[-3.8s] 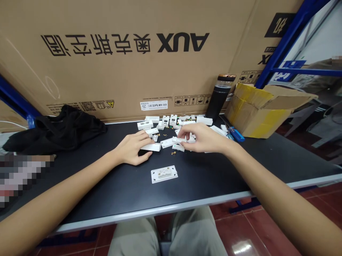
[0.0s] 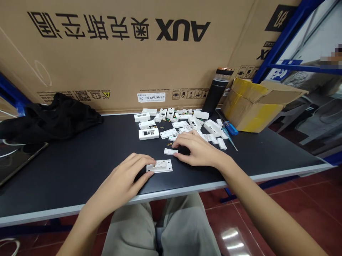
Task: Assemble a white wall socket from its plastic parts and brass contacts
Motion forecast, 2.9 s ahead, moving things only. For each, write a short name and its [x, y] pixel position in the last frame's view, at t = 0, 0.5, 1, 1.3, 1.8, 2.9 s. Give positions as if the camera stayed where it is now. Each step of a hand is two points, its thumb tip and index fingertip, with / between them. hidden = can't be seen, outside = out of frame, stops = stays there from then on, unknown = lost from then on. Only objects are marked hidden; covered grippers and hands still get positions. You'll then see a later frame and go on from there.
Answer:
white socket cover with slotted window: [149, 134] [149, 133] [149, 133] [145, 148] [138, 140] [138, 140]
left hand: [152, 172]/[156, 165] [151, 170]/[152, 168] [150, 171]/[153, 170] [150, 171]/[153, 169] [151, 172]/[151, 171] [152, 174]/[152, 158]
right hand: [175, 153]/[175, 150] [154, 136]/[150, 130] [154, 127]/[149, 122] [147, 136]/[152, 142] [156, 132]/[161, 137] [174, 142]/[176, 139]

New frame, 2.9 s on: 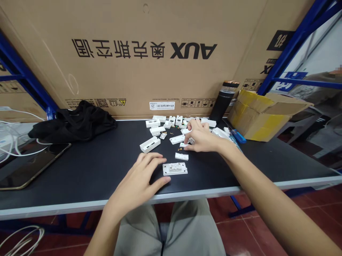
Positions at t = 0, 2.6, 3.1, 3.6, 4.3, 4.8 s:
white base plate with brass contacts: [175, 169] [175, 167] [175, 166] [175, 165] [170, 160] [169, 157]
left hand: [167, 175]/[166, 161] [164, 173]/[166, 172] [164, 173]/[167, 172] [163, 171]/[167, 170] [161, 169]/[163, 167] [161, 169]/[163, 157]

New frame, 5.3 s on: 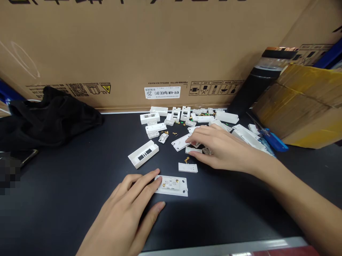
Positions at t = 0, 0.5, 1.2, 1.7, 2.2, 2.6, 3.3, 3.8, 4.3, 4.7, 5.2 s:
white socket cover with slotted window: [143, 154] [143, 154] [143, 154] [147, 153] [141, 167] [147, 198] [175, 233] [143, 196] [128, 189] [123, 190] [122, 174]
white base plate with brass contacts: [172, 186] [172, 186] [173, 193] stops
left hand: [160, 205]/[163, 179] [160, 204]/[164, 179] [157, 204]/[162, 188] [153, 192]/[147, 164] [141, 185]/[128, 180] [130, 216]/[132, 184] [166, 255]/[165, 214] [137, 220]/[133, 203] [118, 202]/[131, 183] [110, 202]/[122, 203] [123, 189]/[124, 182]
right hand: [192, 154]/[191, 149] [196, 171]/[200, 168] [190, 157]/[192, 156] [197, 153]/[193, 150] [193, 154]/[190, 150] [179, 192]/[158, 160] outside/[175, 243] [193, 141]/[188, 140] [184, 137]/[177, 137] [199, 166]/[188, 160] [184, 133]/[179, 134]

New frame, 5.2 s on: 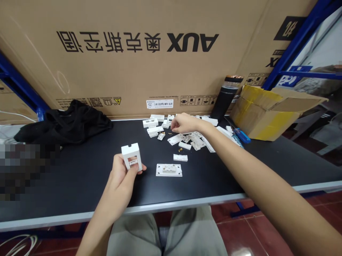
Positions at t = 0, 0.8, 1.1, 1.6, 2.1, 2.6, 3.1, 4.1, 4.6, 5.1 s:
white socket cover with slotted window: [132, 158] [139, 162] [139, 163] [139, 163] [140, 165] [134, 168] [133, 171] [161, 123] [162, 138] [161, 136]
left hand: [136, 162]/[135, 160] [141, 159]/[139, 158] [142, 160]/[138, 153] [140, 160]/[136, 147] [141, 160]/[137, 148] [135, 159]/[133, 150] [134, 158]/[136, 152] [161, 113]/[161, 110] [160, 135]/[167, 127] [160, 131]/[165, 124]
right hand: [176, 131]/[172, 133] [166, 134]/[162, 134] [168, 133]/[164, 133] [163, 134]/[159, 136] [166, 133]/[161, 135] [169, 124]/[167, 125] [176, 128]/[180, 129] [184, 124]/[182, 126] [182, 123]/[182, 123] [187, 121]/[183, 123]

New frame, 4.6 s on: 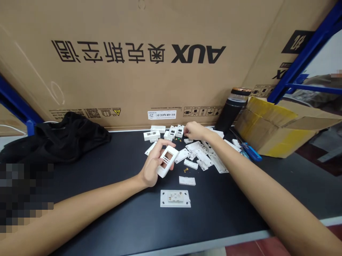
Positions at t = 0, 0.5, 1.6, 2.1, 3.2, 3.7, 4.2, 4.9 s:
white socket cover with slotted window: [167, 161] [165, 158] [171, 152] [170, 149] [167, 155] [167, 155] [166, 158] [170, 152]
left hand: [166, 159]/[173, 148] [166, 154]/[170, 144] [172, 150]/[167, 142] [171, 146]/[168, 138] [169, 145]/[170, 143] [166, 144]/[170, 143] [169, 150]/[169, 143] [175, 151]/[161, 148]

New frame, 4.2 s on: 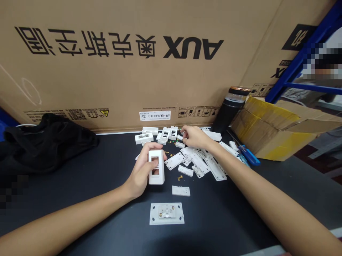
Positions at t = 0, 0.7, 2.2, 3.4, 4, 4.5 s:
white socket cover with slotted window: [156, 167] [161, 160] [151, 155] [158, 155] stops
left hand: [160, 158]/[160, 149] [166, 159]/[151, 155] [151, 153]/[143, 153] [156, 144]/[156, 149] [157, 144]/[154, 150] [157, 145]/[153, 151]
right hand: [185, 140]/[181, 134] [187, 139]/[185, 137] [173, 161]/[172, 157] [185, 170]/[182, 168] [182, 169]/[180, 171] [182, 169]/[179, 170]

